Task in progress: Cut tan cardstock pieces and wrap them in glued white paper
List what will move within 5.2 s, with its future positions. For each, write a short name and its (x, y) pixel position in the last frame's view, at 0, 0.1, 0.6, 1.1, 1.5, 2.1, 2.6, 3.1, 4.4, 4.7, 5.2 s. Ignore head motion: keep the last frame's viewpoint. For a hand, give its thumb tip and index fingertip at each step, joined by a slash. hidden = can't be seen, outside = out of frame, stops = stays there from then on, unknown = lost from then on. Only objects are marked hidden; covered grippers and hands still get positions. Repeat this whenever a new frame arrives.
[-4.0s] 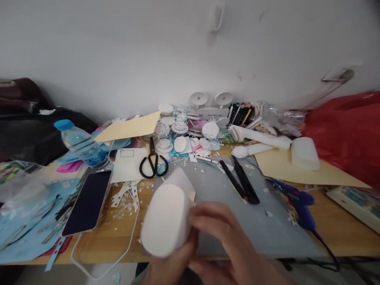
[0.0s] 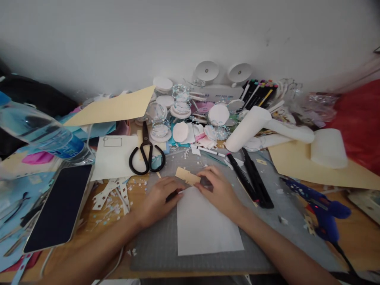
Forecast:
small tan cardstock piece: (193, 180) (194, 177) (192, 198) (189, 196) (188, 195) (190, 194) (190, 194) (190, 193) (187, 193) stops
left hand: (182, 192)/(186, 191) (182, 191)/(186, 192) (181, 189)/(186, 189) (177, 188)/(183, 186) (187, 202)/(185, 201) (184, 200)/(186, 198) (186, 202)/(190, 200) (189, 212)/(191, 199) (182, 192)/(184, 186) (182, 192)/(181, 189) (182, 191)/(179, 188)
right hand: (198, 182)/(196, 178) (201, 180)/(200, 180) (196, 192)/(196, 194) (193, 189)/(195, 191) (195, 188)/(196, 188) (194, 201)/(192, 194) (194, 199)/(192, 199) (201, 188)/(199, 185) (195, 195)/(192, 191) (197, 193)/(191, 191) (194, 192)/(192, 189)

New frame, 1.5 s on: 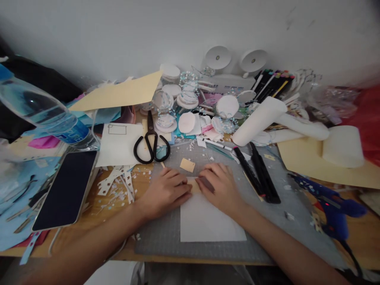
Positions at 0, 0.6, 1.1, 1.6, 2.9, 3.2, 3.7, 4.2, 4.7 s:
left hand: (192, 192)/(190, 192) (188, 190)/(190, 189) (191, 192)/(194, 190) (193, 202)/(195, 190) (186, 183)/(188, 177) (186, 183)/(185, 179) stops
right hand: (199, 180)/(200, 179) (198, 192)/(197, 185) (199, 190)/(197, 190) (206, 180)/(204, 177) (200, 186)/(196, 182) (202, 185)/(196, 183) (199, 183)/(197, 180) (204, 178)/(203, 178) (202, 182)/(203, 181)

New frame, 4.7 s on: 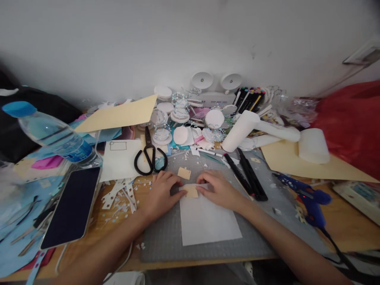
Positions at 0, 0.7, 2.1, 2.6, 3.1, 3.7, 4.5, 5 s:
black utility knife: (252, 176) (249, 167) hidden (240, 202) (234, 212) (228, 222) (230, 225) (238, 214)
left hand: (185, 190)/(182, 187) (193, 206)/(198, 194) (193, 209)/(198, 195) (193, 207)/(197, 194) (194, 201)/(197, 191) stops
right hand: (199, 187)/(200, 187) (251, 177)/(253, 172) unknown

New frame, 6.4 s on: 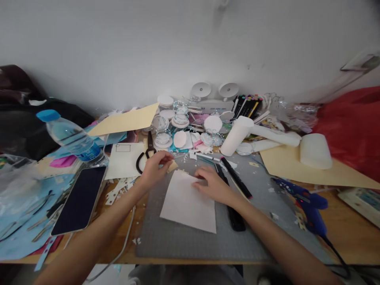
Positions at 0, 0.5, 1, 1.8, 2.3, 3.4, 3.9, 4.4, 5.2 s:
white paper sheet: (190, 202) (197, 223) (195, 221) (192, 220) (194, 223) (190, 216) (192, 217) (189, 219) (189, 220)
left hand: (172, 162)/(173, 160) (194, 193)/(193, 196) (193, 195)/(193, 199) (195, 196)/(195, 200) (194, 203)/(194, 204) (192, 194)/(193, 198) (194, 196)/(191, 202) stops
right hand: (195, 183)/(197, 183) (197, 200)/(199, 204) (196, 197)/(200, 204) (198, 198)/(200, 206) (197, 204)/(202, 207) (198, 197)/(200, 203) (198, 200)/(205, 204) (197, 200)/(206, 209) (195, 201)/(202, 205)

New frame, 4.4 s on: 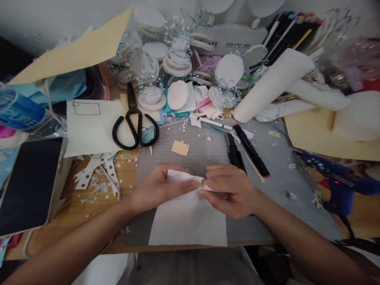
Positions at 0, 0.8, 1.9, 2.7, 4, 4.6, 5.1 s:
white paper sheet: (190, 213) (190, 212) (186, 212) (187, 210) (197, 211) (197, 212) (199, 216)
small tan cardstock piece: (180, 148) (180, 148) (180, 148) (180, 148) (180, 148) (184, 142) (183, 180)
left hand: (200, 183)/(190, 192) (198, 183)/(189, 192) (197, 184)/(189, 193) (195, 178)/(187, 194) (193, 186)/(194, 178) (178, 172)/(183, 171) (171, 168)/(176, 169)
right hand: (203, 190)/(216, 202) (199, 189)/(208, 194) (198, 191)/(203, 195) (201, 193)/(210, 201) (210, 156)/(202, 140) (193, 145)/(195, 145) (191, 180)/(191, 177)

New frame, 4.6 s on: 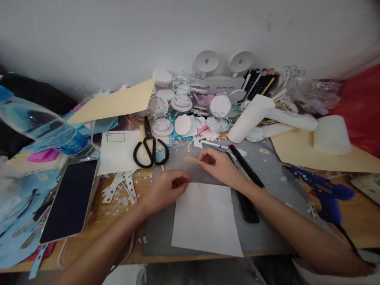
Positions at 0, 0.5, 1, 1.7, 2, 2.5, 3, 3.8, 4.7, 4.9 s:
small tan cardstock piece: (192, 160) (192, 190) (191, 192) stops
left hand: (188, 184)/(192, 184) (182, 181)/(186, 183) (177, 185)/(185, 186) (177, 185)/(186, 185) (177, 185)/(186, 185) (177, 184)/(186, 185) (176, 184)/(185, 185) (177, 184)/(186, 184) (181, 185)/(186, 191) (181, 187)/(185, 193)
right hand: (199, 162)/(200, 162) (198, 191)/(198, 189) (196, 192)/(196, 192) (194, 192)/(196, 193) (194, 194)/(190, 191) (193, 197)/(190, 193) (193, 202)/(189, 190) (196, 198)/(193, 199) (197, 196)/(195, 192) (197, 196)/(198, 197)

